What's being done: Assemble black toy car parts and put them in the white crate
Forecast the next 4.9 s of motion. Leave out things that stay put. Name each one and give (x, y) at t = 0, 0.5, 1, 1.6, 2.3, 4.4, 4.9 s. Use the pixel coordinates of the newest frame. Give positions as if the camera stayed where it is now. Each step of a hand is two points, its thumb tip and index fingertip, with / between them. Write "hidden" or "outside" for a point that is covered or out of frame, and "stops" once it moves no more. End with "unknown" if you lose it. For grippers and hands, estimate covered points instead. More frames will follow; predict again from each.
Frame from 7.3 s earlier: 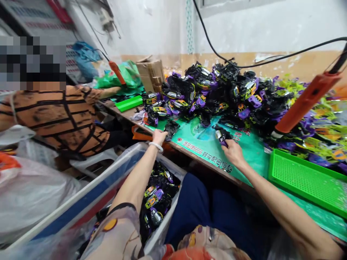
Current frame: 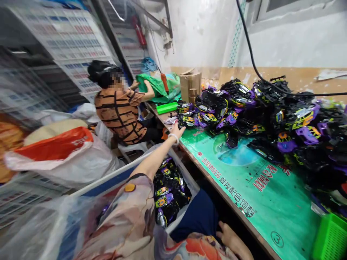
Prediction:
black and purple toy car body: (187, 121) (186, 122) (213, 142) (239, 160) (245, 166) hidden hidden
left hand: (184, 128)/(180, 124) (185, 121)/(184, 121) (203, 138)/(202, 137) (216, 152)/(212, 146) unknown

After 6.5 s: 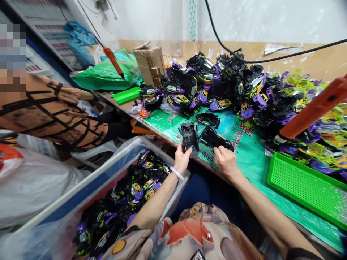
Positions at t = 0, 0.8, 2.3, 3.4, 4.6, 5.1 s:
black and purple toy car body: (208, 120) (208, 120) (211, 127) (205, 148) hidden hidden
black and purple toy car body: hidden hidden (209, 95) (187, 135) hidden hidden
right hand: (217, 151)/(215, 152) (156, 177)/(149, 177) (215, 138)/(211, 134) (216, 153)/(211, 150) (177, 194)/(174, 194) (189, 157)/(184, 154)

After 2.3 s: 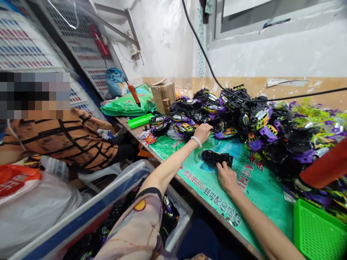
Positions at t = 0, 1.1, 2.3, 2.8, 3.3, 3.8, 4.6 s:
black and purple toy car body: (217, 158) (209, 190) hidden hidden hidden hidden hidden
black and purple toy car body: (215, 125) (190, 169) hidden hidden hidden hidden hidden
left hand: (209, 131)/(213, 130) (192, 181)/(194, 176) outside (171, 167)/(173, 163) (175, 121)/(180, 107) (176, 121)/(185, 112) (200, 173)/(208, 168)
right hand: (222, 171)/(217, 165) (223, 196)/(217, 190) (175, 247)/(171, 246) (190, 199)/(186, 191) (194, 170)/(191, 169) (195, 172)/(193, 173) (212, 163)/(213, 165)

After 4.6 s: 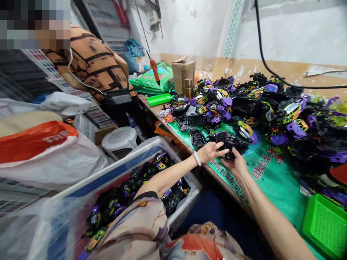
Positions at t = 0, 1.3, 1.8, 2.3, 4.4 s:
black and purple toy car body: hidden (216, 139) (213, 133) (212, 133) hidden
black and purple toy car body: (228, 144) (240, 148) (233, 148) (234, 146) hidden
left hand: (218, 154)/(225, 151) (214, 134)/(213, 135) (208, 137)/(207, 131) (208, 138)/(206, 131) (123, 217)/(124, 217)
right hand: (231, 147)/(230, 149) (248, 153)/(247, 152) (245, 150)/(245, 152) (247, 148)/(245, 150) (163, 203)/(168, 203)

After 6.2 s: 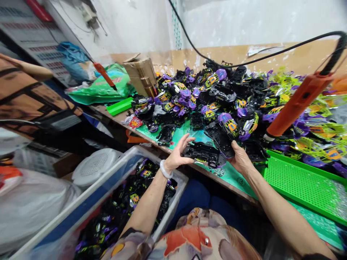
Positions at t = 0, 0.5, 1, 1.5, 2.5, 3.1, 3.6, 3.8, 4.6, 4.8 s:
black and purple toy car body: (203, 154) (207, 156) (203, 161) (197, 158) (172, 199) (106, 258) hidden hidden hidden hidden
black and purple toy car body: (221, 139) (222, 138) (216, 141) (215, 143) (203, 168) (135, 223) hidden hidden hidden hidden
black and purple toy car body: (256, 152) (256, 152) (256, 152) (256, 152) (256, 152) (256, 152) (256, 152) (256, 152) (238, 156) (219, 154)
left hand: (194, 162)/(191, 133) (197, 150)/(182, 139) (199, 149)/(199, 144) (191, 151)/(196, 149) (162, 197)/(168, 185) (89, 259)/(95, 254) (127, 209)/(123, 212) (152, 172)/(151, 169) (167, 137)/(164, 137) (170, 137)/(168, 138)
right hand: (231, 141)/(226, 142) (221, 150)/(225, 146) (224, 148)/(221, 147) (223, 148)/(220, 148) (196, 192)/(196, 189) (130, 235)/(136, 226) (174, 201)/(173, 194) (212, 171)/(211, 165) (236, 166)/(237, 167) (238, 161)/(233, 159)

